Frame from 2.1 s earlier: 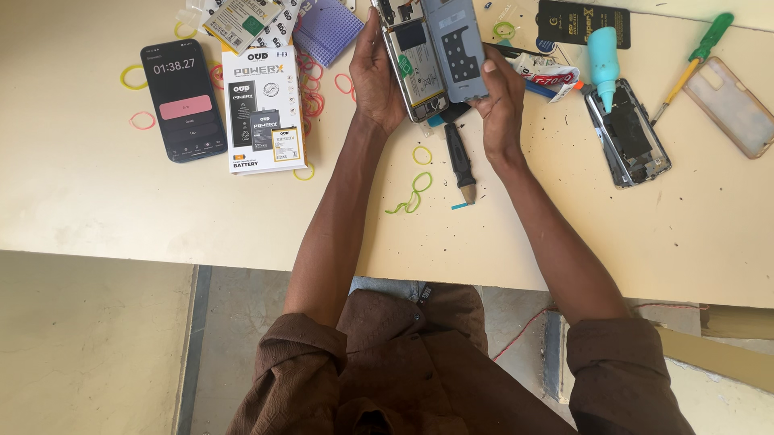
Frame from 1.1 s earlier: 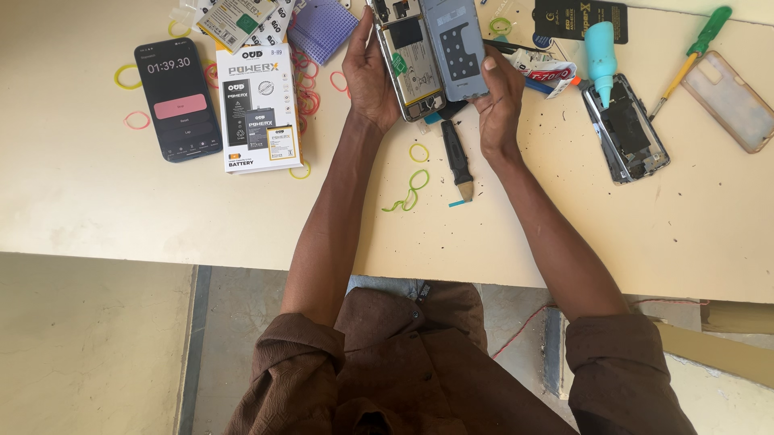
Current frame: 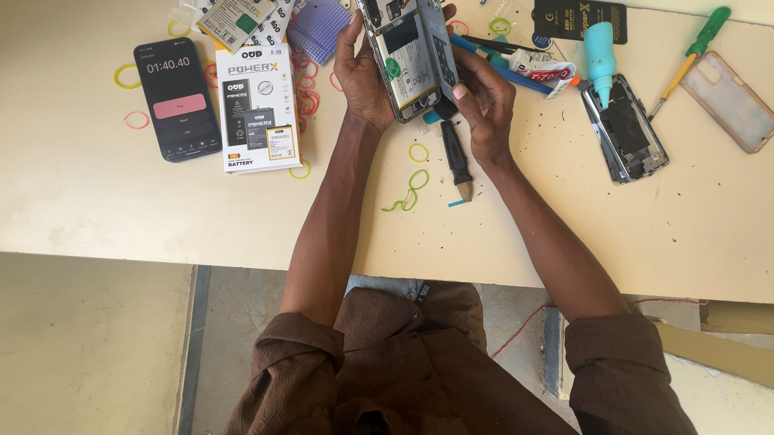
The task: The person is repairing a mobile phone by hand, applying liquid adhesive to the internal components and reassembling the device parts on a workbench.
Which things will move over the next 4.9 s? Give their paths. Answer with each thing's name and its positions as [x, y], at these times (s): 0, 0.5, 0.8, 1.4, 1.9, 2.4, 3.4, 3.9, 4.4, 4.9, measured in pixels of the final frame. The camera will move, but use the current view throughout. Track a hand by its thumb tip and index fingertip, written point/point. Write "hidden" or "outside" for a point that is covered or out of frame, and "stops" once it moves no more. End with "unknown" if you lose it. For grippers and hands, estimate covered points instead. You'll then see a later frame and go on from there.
opened smartphone with exposed battery: [403, 56] [404, 55] [404, 55] [405, 55] [404, 55] [398, 55] [412, 62] [411, 66] stops
blue phone back cover: [440, 43] [439, 43] [440, 43] [443, 44] [446, 44] [424, 47] [442, 52] [448, 64] [447, 69] [446, 70]
right hand: [457, 90]/[452, 47] [457, 89]/[453, 47] [458, 88]/[454, 48] [463, 86]/[455, 48] [466, 83]/[456, 50] [428, 97]/[444, 44] [418, 80]/[446, 32] [421, 87]/[450, 39] stops

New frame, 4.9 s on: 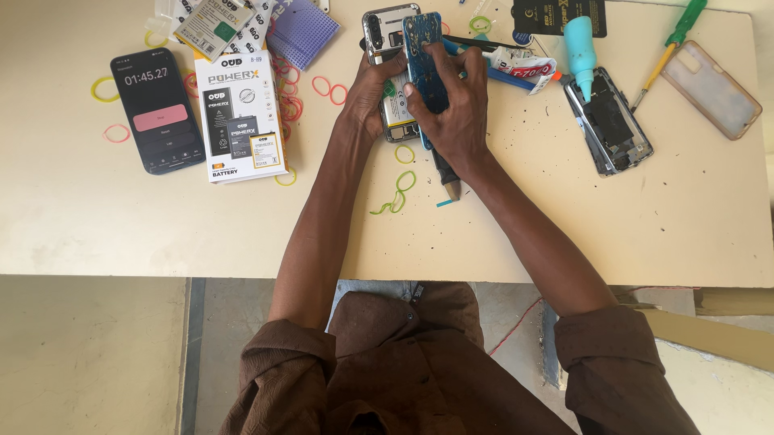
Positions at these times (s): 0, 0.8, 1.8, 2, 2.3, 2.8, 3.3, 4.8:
opened smartphone with exposed battery: [394, 74] [392, 78] [397, 76] [398, 77] [396, 76] [405, 70] [406, 71] [420, 67]
blue phone back cover: [427, 73] [425, 75] [428, 75] [429, 76] [426, 76] [434, 65] [453, 72] [453, 92]
turquoise squeeze bottle: [580, 51] [580, 51] [580, 51] [580, 51] [580, 51] [580, 51] [581, 35] [508, 27]
left hand: [405, 55]/[401, 40] [407, 56]/[408, 43] [409, 59]/[407, 43] [410, 58]/[409, 45] [407, 57]/[408, 41] [418, 47]/[419, 31] [434, 59]/[416, 36] [429, 66]/[424, 31]
right hand: [406, 91]/[429, 47] [406, 90]/[429, 51] [408, 89]/[430, 50] [409, 89]/[431, 49] [408, 90]/[430, 47] [431, 58]/[436, 38] [569, 48]/[599, 14] [538, 15]/outside

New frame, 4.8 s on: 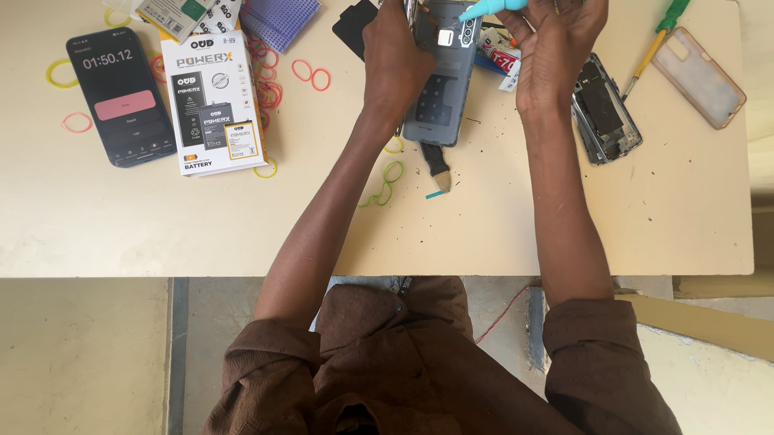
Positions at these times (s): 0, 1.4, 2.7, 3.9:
opened smartphone with exposed battery: [408, 48] [395, 56] [375, 51] [366, 46]
blue phone back cover: [443, 75] [434, 71] [424, 58] [407, 44]
turquoise squeeze bottle: [502, 5] [566, 24] [524, 18] hidden
left hand: [417, 47]/[412, 8] [413, 39]/[404, 9] [394, 43]/[389, 25] [375, 23]/[370, 12]
right hand: outside outside/[594, 5] [531, 25]/[542, 11] unknown

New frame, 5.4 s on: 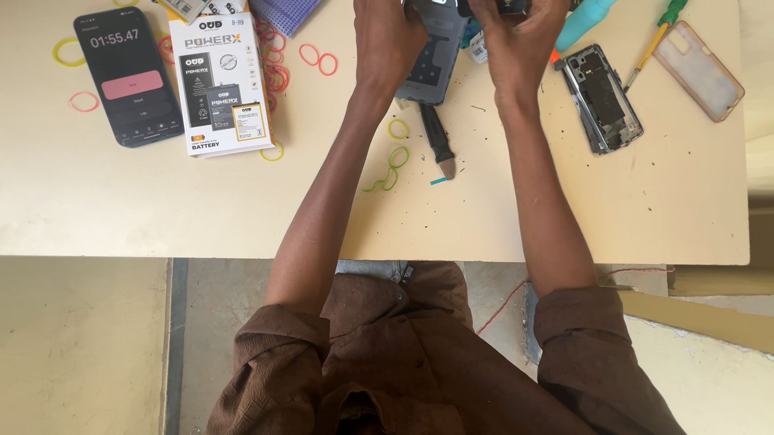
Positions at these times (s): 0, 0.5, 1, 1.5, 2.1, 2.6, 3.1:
opened smartphone with exposed battery: [409, 24] [415, 52] [425, 54] [434, 52] [440, 54] [442, 56] [437, 53]
blue phone back cover: [435, 48] [449, 60] [455, 57] [465, 60] stops
left hand: [407, 8]/outside [446, 31]/[435, 9] [455, 31]/[435, 0] [475, 46]/[447, 5] [481, 50]/[457, 20] [481, 53]/[461, 15] [473, 44]/[455, 27]
right hand: outside outside/[494, 3] outside/[497, 14] outside/[509, 3] [497, 6]/[504, 11] [495, 8]/[506, 12] [493, 12]/[499, 17]

